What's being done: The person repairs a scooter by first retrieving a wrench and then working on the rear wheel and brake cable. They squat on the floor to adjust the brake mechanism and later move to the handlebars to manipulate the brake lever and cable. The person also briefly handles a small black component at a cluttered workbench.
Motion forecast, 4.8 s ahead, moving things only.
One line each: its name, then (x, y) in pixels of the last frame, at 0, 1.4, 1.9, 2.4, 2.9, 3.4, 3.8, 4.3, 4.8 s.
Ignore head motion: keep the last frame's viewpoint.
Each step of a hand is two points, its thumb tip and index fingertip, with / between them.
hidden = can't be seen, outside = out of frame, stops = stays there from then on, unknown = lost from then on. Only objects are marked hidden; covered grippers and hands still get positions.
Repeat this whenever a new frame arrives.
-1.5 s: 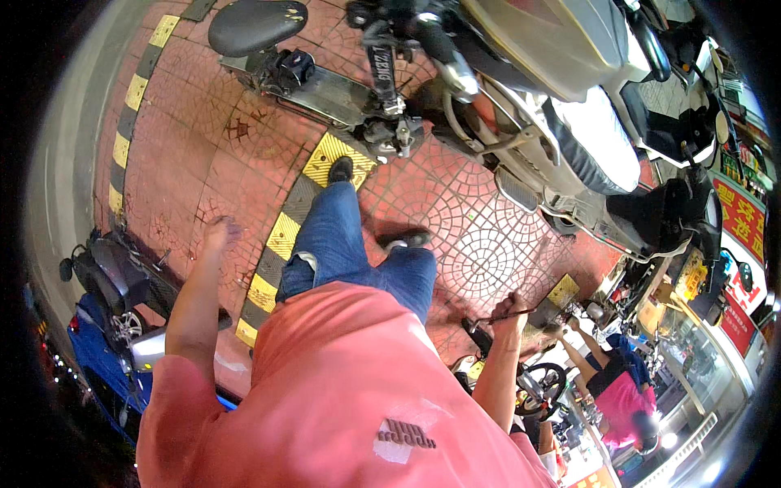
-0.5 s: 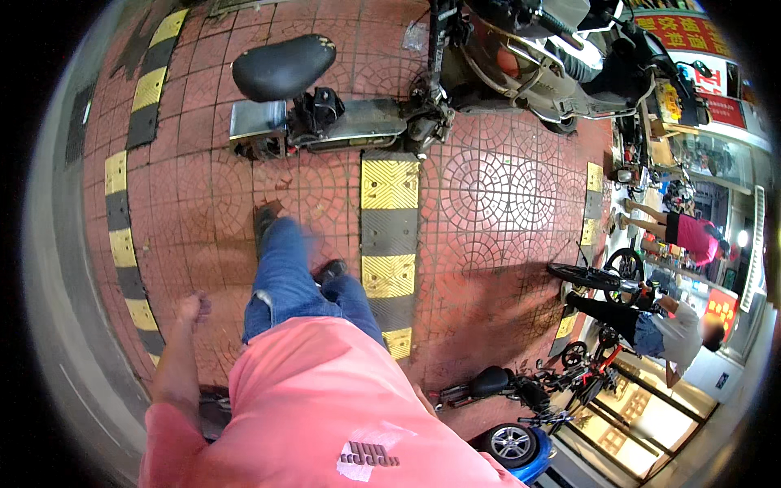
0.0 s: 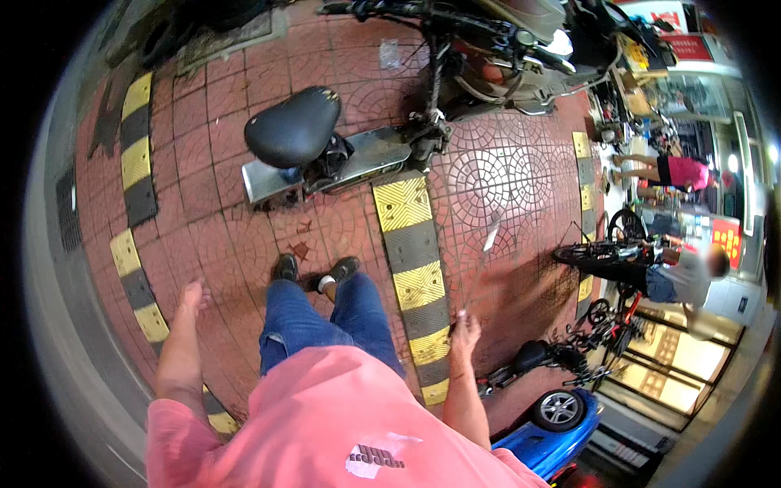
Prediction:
black electric kick scooter with seat: (370, 149) (383, 148) (374, 156) (353, 156) (324, 163) (264, 161) (258, 154) (250, 154) (341, 153)
long metal T-handle socket wrench: (476, 274) (576, 119) (566, 162) (525, 121) (463, 130) (377, 107) (382, 92) (426, 147) (514, 188)
left hand: (203, 276)/(205, 279) (308, 141)/(288, 102) (290, 159)/(275, 115) (261, 153)/(245, 114) (232, 164)/(217, 126) (201, 164)/(182, 139) (214, 78)/(242, 82) (203, 90)/(226, 95) (320, 174)/(322, 181)
right hand: (461, 313)/(458, 321) (568, 115)/(556, 124) (548, 163)/(531, 172) (498, 131)/(484, 135) (428, 148)/(417, 154) (325, 148)/(336, 152) (340, 126)/(347, 138) (419, 173)/(398, 183) (499, 177)/(483, 183)

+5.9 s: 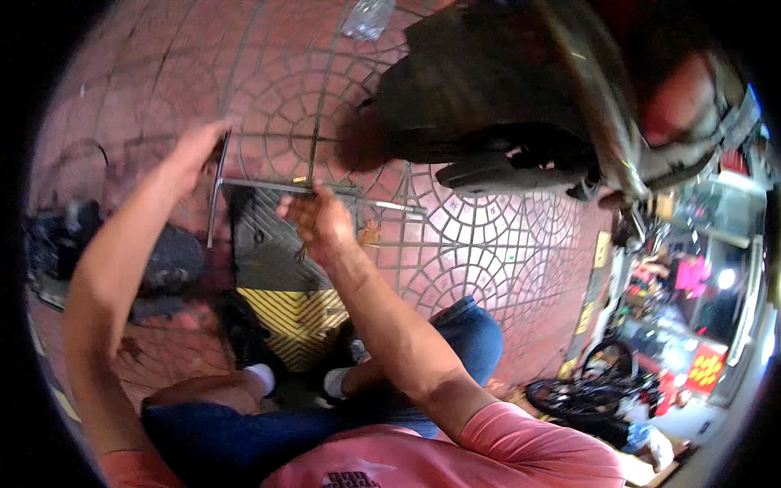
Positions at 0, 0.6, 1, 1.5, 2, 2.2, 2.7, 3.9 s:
long metal T-handle socket wrench: (320, 193) (325, 187) (331, 191) (329, 191) (336, 195) (341, 200) (342, 197) (325, 185)
left hand: (227, 122)/(227, 139) (225, 149)/(231, 156) (221, 147)/(227, 155) (214, 149)/(220, 154) (236, 164)/(239, 172) (246, 176)/(245, 189) (251, 181)/(240, 205) (223, 177)/(218, 195)
right hand: (319, 180)/(301, 190) (328, 177)/(312, 190) (325, 180)/(309, 193) (323, 179)/(305, 194) (337, 180)/(322, 194) (338, 186)/(329, 201) (337, 186)/(329, 203) (276, 185)/(267, 198)

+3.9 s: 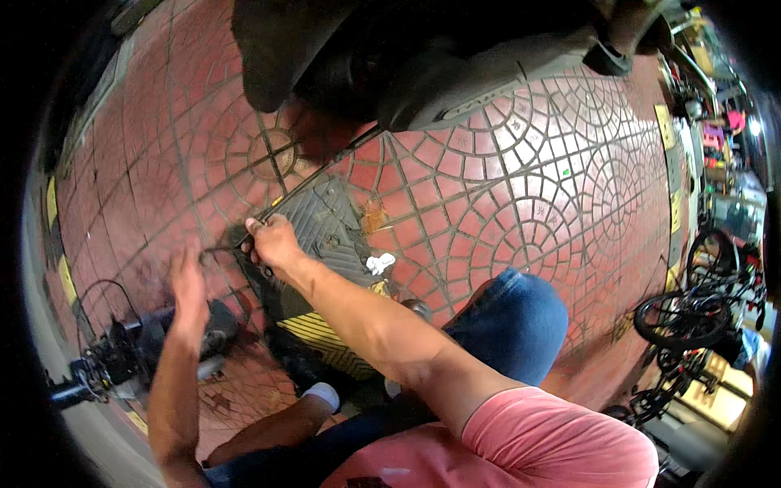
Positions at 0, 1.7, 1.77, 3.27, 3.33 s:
long metal T-handle socket wrench: (299, 189) (282, 180) (284, 181) (287, 198) (284, 198)
left hand: (195, 240)/(202, 256) (228, 271)/(240, 282) (237, 273)/(248, 283) (201, 223)/(198, 227) (199, 222)/(194, 223)
right hand: (250, 217)/(249, 233) (248, 206)/(248, 221) (244, 207)/(244, 222) (241, 236)/(241, 259) (235, 254)/(238, 278)

